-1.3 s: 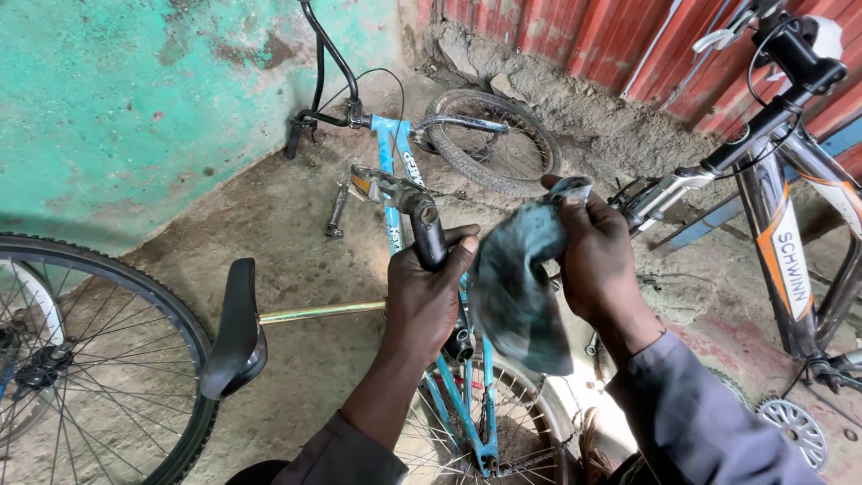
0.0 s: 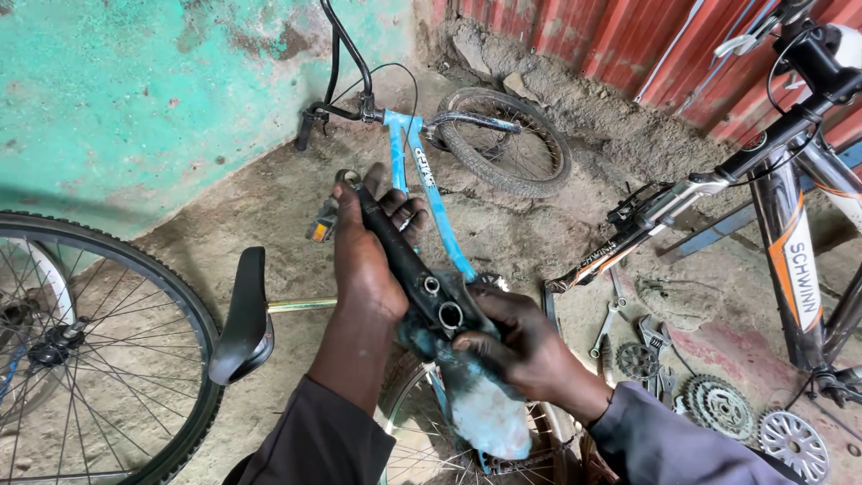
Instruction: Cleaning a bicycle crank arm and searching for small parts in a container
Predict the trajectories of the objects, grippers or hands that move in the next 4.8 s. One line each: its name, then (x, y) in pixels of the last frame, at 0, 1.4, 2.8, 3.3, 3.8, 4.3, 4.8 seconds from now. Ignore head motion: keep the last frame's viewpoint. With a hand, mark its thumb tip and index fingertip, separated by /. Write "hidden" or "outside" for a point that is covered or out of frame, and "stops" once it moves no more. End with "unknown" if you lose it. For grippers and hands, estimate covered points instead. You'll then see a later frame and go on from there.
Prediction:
black crank arm with pedal: (401, 256) (403, 268) (403, 234) (448, 274) (469, 273) (496, 275) (400, 240)
dirty blue rag: (478, 391) (483, 368) (520, 357) (614, 280) (727, 405) (734, 435) (743, 469)
left hand: (340, 187)/(380, 167) (379, 208)/(399, 229) (352, 185)/(406, 200) (443, 246)/(453, 254) (469, 260)/(484, 258) (487, 261)/(511, 267) (394, 240)/(411, 264)
right hand: (450, 347)/(452, 335) (457, 345)/(447, 332) (483, 304)/(481, 294) (570, 251)/(569, 246) (710, 411)/(701, 419) (605, 464)/(621, 481) (516, 354)/(520, 346)

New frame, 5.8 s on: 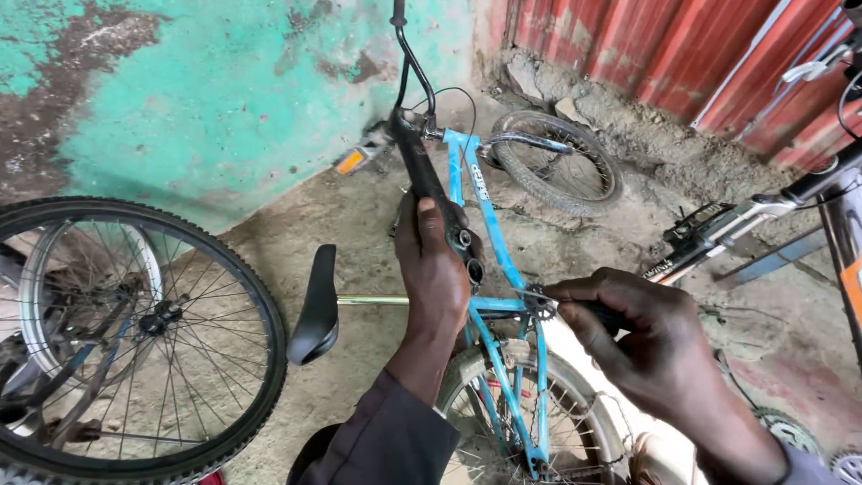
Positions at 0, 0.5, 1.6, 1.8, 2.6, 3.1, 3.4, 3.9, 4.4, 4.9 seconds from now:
black crank arm with pedal: (426, 182) (439, 155) (483, 197) (499, 194) (521, 185) (521, 181) (483, 182) (459, 197) (454, 192) (470, 215)
thin screwdriver: (566, 303) (542, 290) (542, 291) (540, 299) (527, 311) (514, 322) (521, 316) (521, 295) (530, 288) (521, 283)
left hand: (427, 203)/(442, 198) (456, 203)/(442, 156) (476, 213)/(494, 200) (478, 210)/(510, 196) (497, 213)/(520, 181) (476, 206)/(513, 174) (450, 201)/(484, 161) (433, 207)/(463, 203) (430, 209)/(455, 182) (447, 215)/(482, 218)
right hand: (565, 313)/(553, 300) (557, 309)/(550, 290) (582, 320)/(560, 294) (586, 320)/(553, 297) (571, 345)/(539, 316) (547, 346)/(528, 347) (544, 322)/(528, 329) (551, 325)/(538, 308) (550, 310)/(542, 294) (549, 309)/(536, 287)

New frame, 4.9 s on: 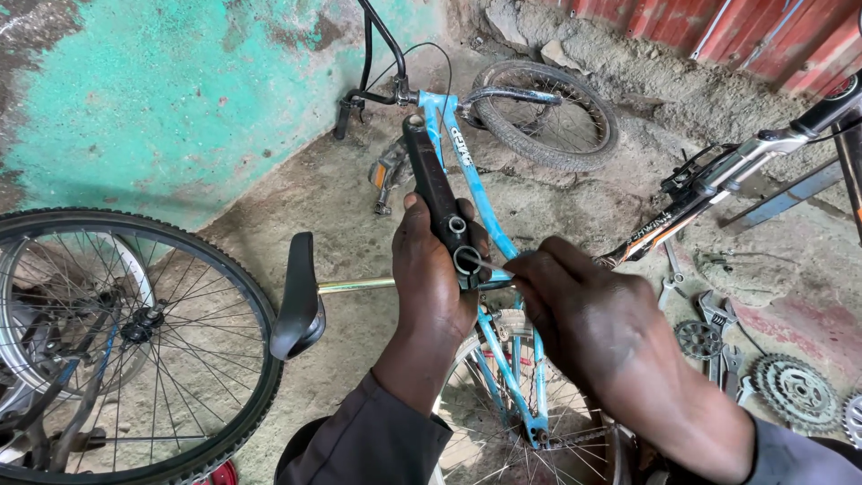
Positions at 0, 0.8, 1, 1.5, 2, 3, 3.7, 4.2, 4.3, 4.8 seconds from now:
black crank arm with pedal: (438, 195) (448, 178) (466, 205) (455, 174) (469, 167) (360, 203) (354, 225) (353, 235) (358, 224) (446, 224)
thin screwdriver: (496, 267) (513, 268) (512, 267) (519, 277) (515, 259) (509, 224) (496, 224) (488, 241) (493, 226) (742, 200)
left hand: (411, 198)/(451, 197) (443, 198)/(449, 166) (453, 207)/(478, 223) (464, 202)/(470, 173) (448, 189)/(468, 222) (372, 180)/(395, 196) (364, 182)/(403, 220) (379, 188)/(392, 226) (376, 180)/(396, 218) (453, 201)/(461, 209)
right hand: (528, 292)/(513, 269) (553, 277)/(540, 273) (540, 274)/(537, 266) (554, 286)/(540, 279) (560, 307)/(531, 269) (562, 272)/(528, 238) (531, 268)/(510, 234) (516, 260)/(496, 241) (538, 246)/(512, 226) (743, 225)/(733, 219)

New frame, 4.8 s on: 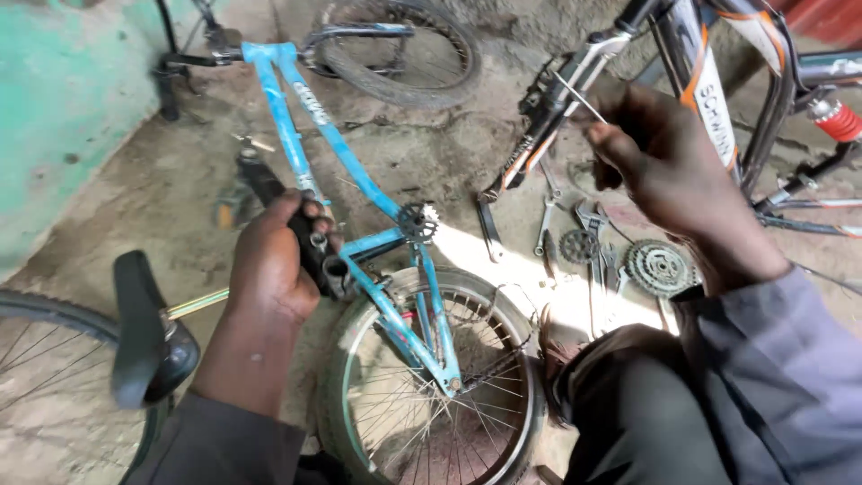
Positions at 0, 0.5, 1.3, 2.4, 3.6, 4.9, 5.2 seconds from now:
black crank arm with pedal: (294, 222) (479, 248) (600, 207) hidden (555, 214) stops
brown plastic parts jar: hidden hidden (657, 434) (387, 295) (360, 248) (331, 219) (359, 234)
orange-brown jar lid: hidden hidden (674, 446) (457, 293) hidden hidden hidden
left hand: (291, 194)/(303, 201) (472, 269)/(475, 276) (544, 234)/(544, 222) (313, 235)/(376, 259) (247, 209)/(331, 144) (229, 159)/(314, 121) (274, 188)/(325, 179)
right hand: (592, 132)/(582, 127) (609, 353)/(617, 340) (646, 448)/(685, 429) (453, 374)/(455, 293) (673, 285)/(676, 281) (335, 426)/(206, 270) (393, 374)/(339, 268)

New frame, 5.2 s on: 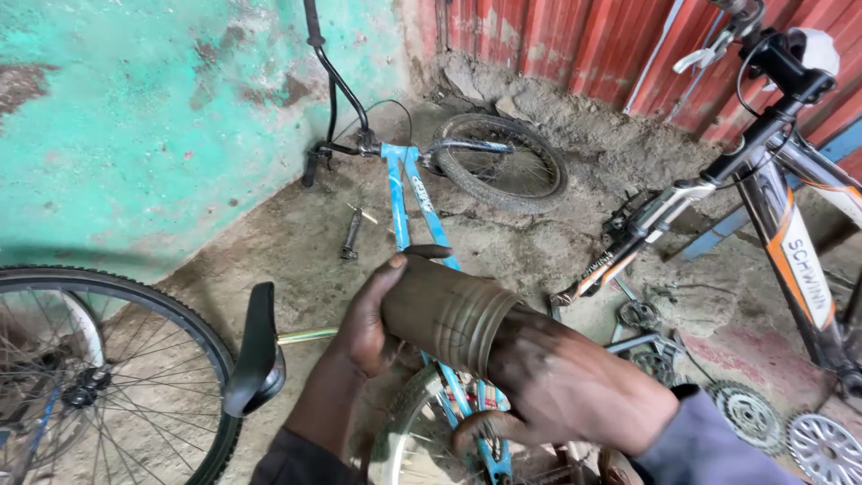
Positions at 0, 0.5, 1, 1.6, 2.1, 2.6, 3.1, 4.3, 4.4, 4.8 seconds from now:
brown plastic parts jar: (448, 314) (423, 326) (376, 315) (422, 326) (416, 316) (412, 321) (388, 312) (423, 280) (423, 271) (430, 253)
left hand: (397, 262)/(433, 263) (377, 275)/(415, 275) (306, 256)/(375, 242) (365, 265)/(419, 263) (364, 266)/(403, 266) (366, 272)/(404, 274) (346, 265)/(380, 264) (368, 246)/(385, 261) (367, 246)/(385, 258) (369, 240)/(395, 243)
right hand: (463, 442)/(438, 339) (456, 438)/(445, 359) (432, 463)/(412, 388) outside/(379, 378) (447, 441)/(428, 354) (455, 444)/(426, 359) (451, 418)/(437, 352) (554, 245)/(565, 241) (568, 229)/(569, 228) (549, 260)/(551, 258)

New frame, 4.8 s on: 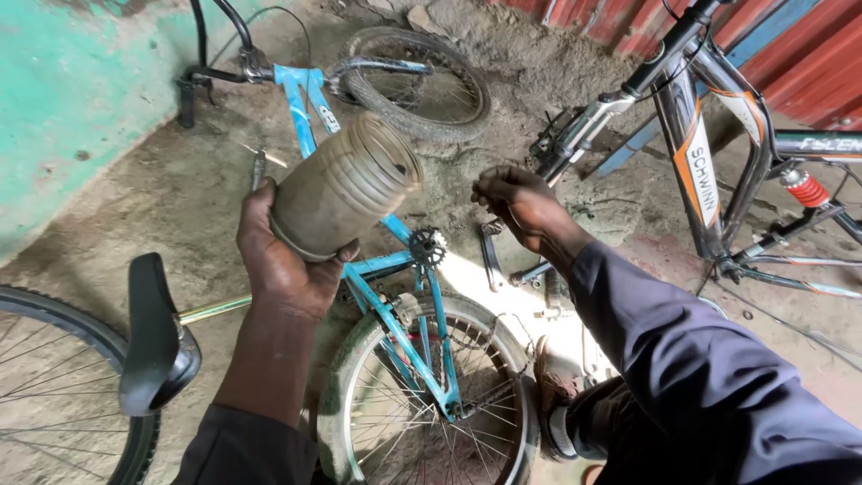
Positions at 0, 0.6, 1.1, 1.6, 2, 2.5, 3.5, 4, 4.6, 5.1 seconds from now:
black crank arm with pedal: (532, 272) (532, 272) (532, 272) (546, 200) (569, 167) (385, 237) (341, 238) (340, 231) (361, 251) (336, 233)
brown plastic parts jar: (345, 187) (448, 203) (486, 263) (466, 254) (466, 254) (466, 254) (466, 254) (466, 254) (466, 254) (472, 228)
small dark bolt: (481, 195) hidden hidden hidden hidden hidden (392, 244) (400, 225) hidden hidden
left hand: (262, 178)/(300, 180) (400, 212)/(403, 205) (399, 259)/(381, 209) (409, 354)/(411, 334) (449, 322)/(447, 306) (322, 217)/(389, 198) (327, 252)/(358, 207) (337, 240)/(360, 205) (331, 192)/(354, 203) (352, 186)/(370, 215)
right hand: (482, 183)/(485, 180) (451, 180)/(458, 158) (480, 285)/(487, 246) (549, 263)/(539, 246) (568, 249)/(574, 255) (478, 190)/(453, 159) (408, 269)/(405, 250) (421, 244)/(425, 214) (504, 258)/(506, 280) (486, 238)/(502, 246)

